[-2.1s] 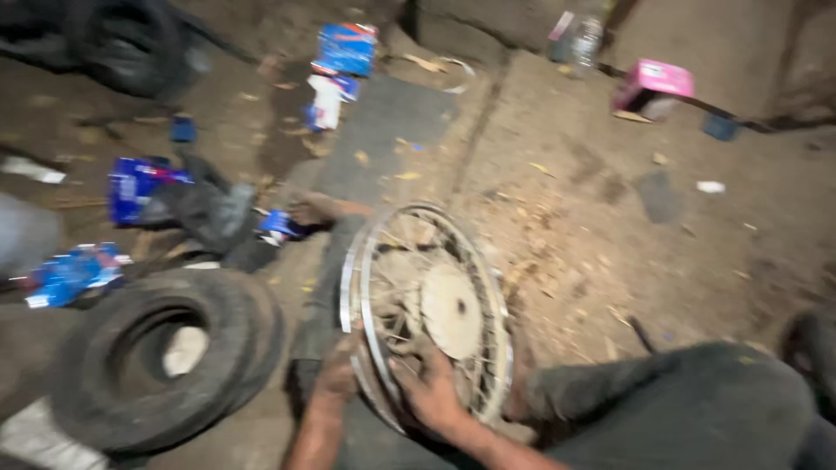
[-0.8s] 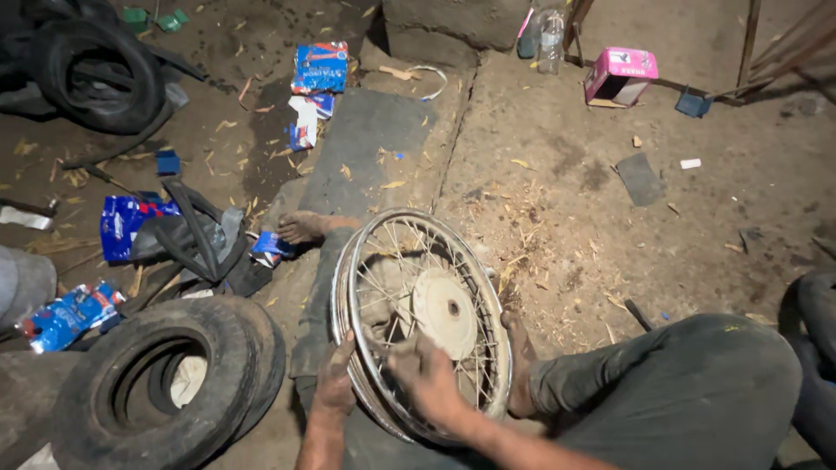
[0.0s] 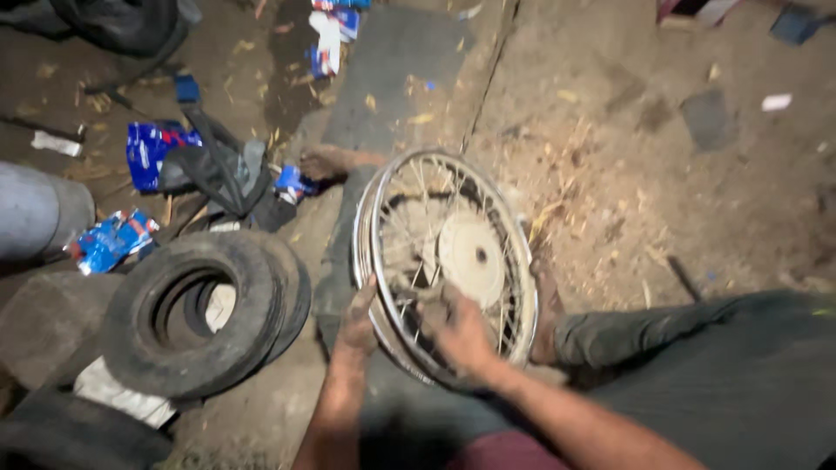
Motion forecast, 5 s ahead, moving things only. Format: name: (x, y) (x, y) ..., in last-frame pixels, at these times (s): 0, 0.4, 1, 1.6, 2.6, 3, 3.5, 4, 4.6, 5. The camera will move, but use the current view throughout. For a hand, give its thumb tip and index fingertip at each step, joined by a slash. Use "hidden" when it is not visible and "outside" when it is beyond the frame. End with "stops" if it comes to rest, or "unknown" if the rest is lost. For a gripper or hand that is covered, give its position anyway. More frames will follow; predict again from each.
small metal spoke wrench: hidden hidden (439, 262) (386, 327) (383, 329) (385, 333) (421, 308) (386, 331) (391, 323) (442, 283)
left hand: (371, 278)/(402, 281) (357, 287)/(375, 275) (360, 288)/(383, 272) (365, 295)/(387, 280) (359, 296)/(380, 288) (362, 303)/(381, 291) (364, 299)/(388, 284) (361, 296)/(382, 288) (362, 297)/(381, 294) (366, 294)/(386, 288)
right hand: (425, 310)/(425, 299) (377, 243)/(386, 244) (450, 284)/(444, 266) (399, 326)/(387, 309) (401, 323)/(383, 301) (395, 335)/(388, 315) (417, 321)/(420, 304) (396, 326)/(386, 306) (393, 320)/(391, 299) (437, 296)/(443, 278)

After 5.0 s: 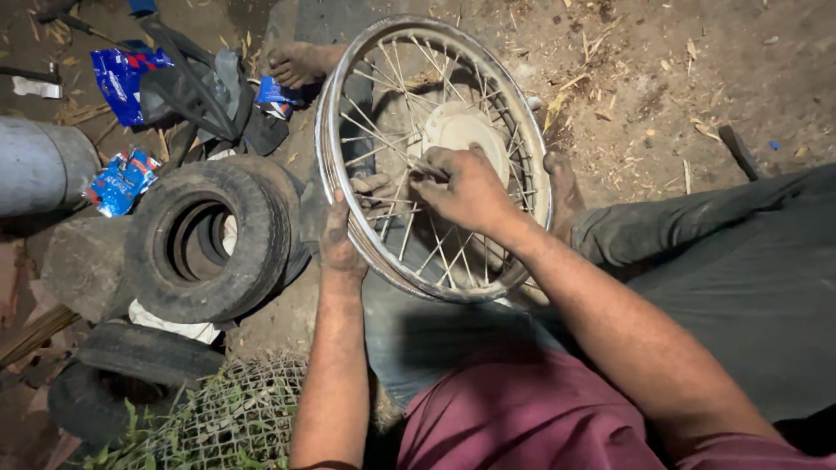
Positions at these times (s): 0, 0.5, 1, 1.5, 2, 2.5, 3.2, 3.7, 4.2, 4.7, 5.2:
spoked metal wheel rim: (435, 157) (439, 162) (581, 173) (596, 157) (603, 143) (606, 152) (613, 155) (613, 161) (611, 183) (550, 171) (598, 185)
small metal spoke wrench: (426, 171) (413, 215) (774, 154) (782, 189) (798, 170) (798, 175) (802, 179) (799, 181) (789, 167) hidden hidden
left hand: (338, 194)/(364, 185) (373, 238)/(381, 222) (667, 218)/(680, 201) (733, 199)/(717, 201) (746, 191)/(743, 189) (735, 207)/(726, 210) (747, 206)/(736, 203) (758, 209)/(754, 215) (746, 194)/(752, 191) (552, 186)/(548, 150) (617, 153)/(601, 163)
right hand: (422, 187)/(426, 164) (414, 227)/(408, 200) (738, 136)/(710, 154) (757, 160)/(733, 180) (773, 144)/(746, 165) (778, 152)/(748, 168) (781, 157)/(757, 170) (779, 156)/(753, 172) (765, 160)/(747, 156) (591, 166)/(569, 168) (649, 167)/(631, 175)

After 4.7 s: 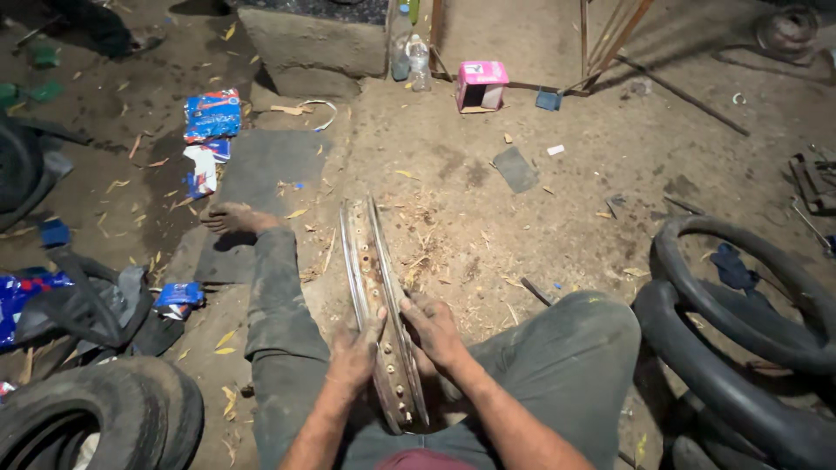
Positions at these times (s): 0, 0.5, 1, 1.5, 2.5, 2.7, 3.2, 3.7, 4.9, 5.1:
spoked metal wheel rim: (383, 313) (417, 318) (412, 322) (390, 341) (330, 316) stops
small metal spoke wrench: hidden hidden hidden hidden hidden (274, 317) hidden hidden (264, 295) (270, 307)
left hand: (387, 323)/(378, 299) (424, 296)/(421, 305) (429, 282)/(427, 279) (391, 320)/(397, 322) (234, 340)/(256, 333) stops
right hand: (407, 305)/(397, 310) (432, 297)/(433, 307) (433, 281)/(436, 300) (396, 340)/(396, 340) (277, 336)/(282, 327) (272, 319)/(276, 308) (282, 359)/(290, 354) (252, 294)/(254, 280) (259, 299)/(266, 283) (250, 299)/(256, 285)

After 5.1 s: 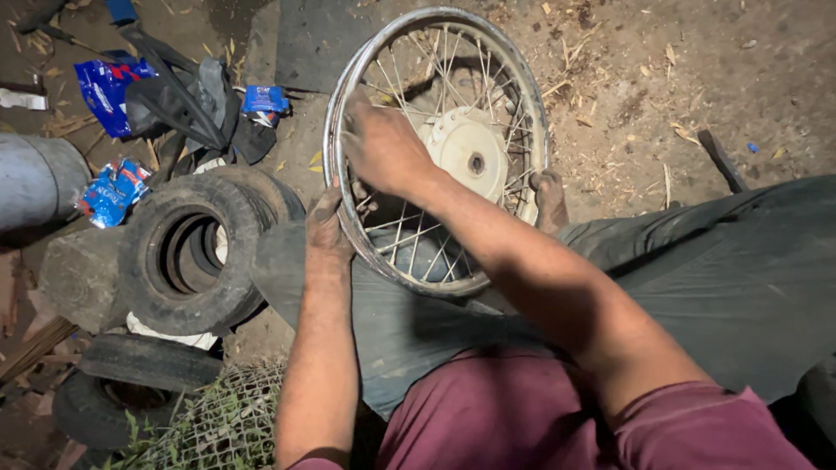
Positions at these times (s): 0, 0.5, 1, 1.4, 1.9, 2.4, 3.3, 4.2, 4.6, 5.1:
small metal spoke wrench: (374, 149) (392, 185) hidden hidden hidden hidden hidden hidden (378, 192) (391, 196)
right hand: (349, 139)/(355, 118) (394, 193)/(405, 181) (373, 185)/(384, 177) (355, 156)/(364, 135) (383, 209)/(391, 198) (379, 212)/(396, 197) (389, 191)/(401, 173) (354, 151)/(362, 137) (392, 210)/(392, 189) (394, 205)/(386, 184)

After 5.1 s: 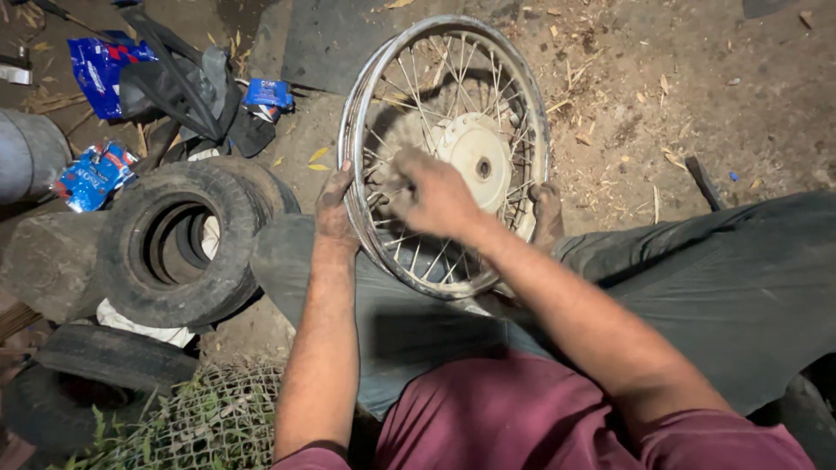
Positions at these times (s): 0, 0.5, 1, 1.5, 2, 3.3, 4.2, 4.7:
small metal spoke wrench: (398, 187) (376, 227) (372, 215) (371, 213) (369, 214) (374, 224) (373, 208) (401, 229)
right hand: (401, 196)/(393, 174) (385, 216)/(372, 189) (385, 213)/(373, 186) (384, 213)/(375, 189) (384, 211)/(375, 189) (388, 214)/(372, 189) (386, 201)/(379, 186) (406, 229)/(397, 200)

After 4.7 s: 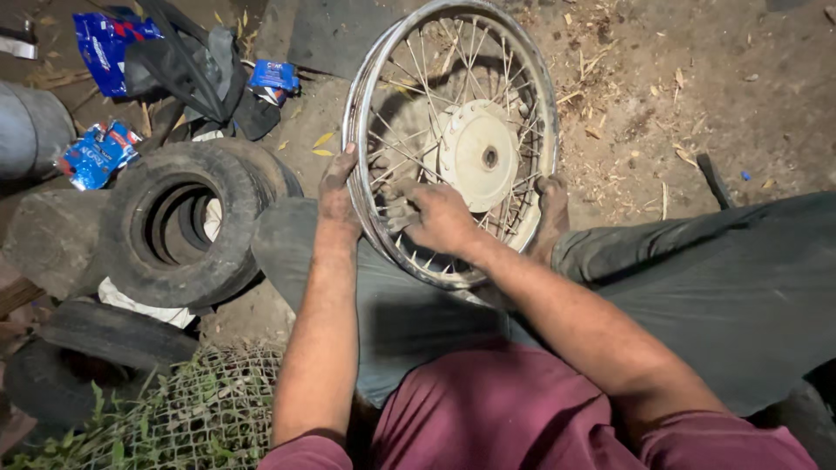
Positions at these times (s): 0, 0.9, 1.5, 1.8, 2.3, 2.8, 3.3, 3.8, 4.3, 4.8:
spoked metal wheel rim: (451, 144) (452, 143) (452, 144) (451, 143) (453, 145) (462, 152) (478, 189) (467, 177) (460, 169) (456, 163)
small metal spoke wrench: (402, 217) (379, 214) (381, 210) (420, 182) (398, 211) (399, 225) (453, 188) (424, 168) (504, 139) (511, 161)
left hand: (348, 148)/(369, 148) (349, 147)/(367, 146) (347, 147)/(367, 147) (348, 146)/(367, 143) (348, 144)/(367, 146) (373, 133)/(391, 122) (431, 173)/(442, 152) (396, 173)/(398, 151) (385, 172)/(397, 161) (359, 171)/(388, 169)
right hand: (408, 217)/(399, 187) (386, 215)/(379, 192) (391, 215)/(379, 189) (413, 196)/(409, 176) (404, 213)/(397, 188) (416, 221)/(400, 200) (449, 198)/(437, 171) (419, 180)/(411, 158) (489, 156)/(489, 125) (470, 168)/(481, 162)

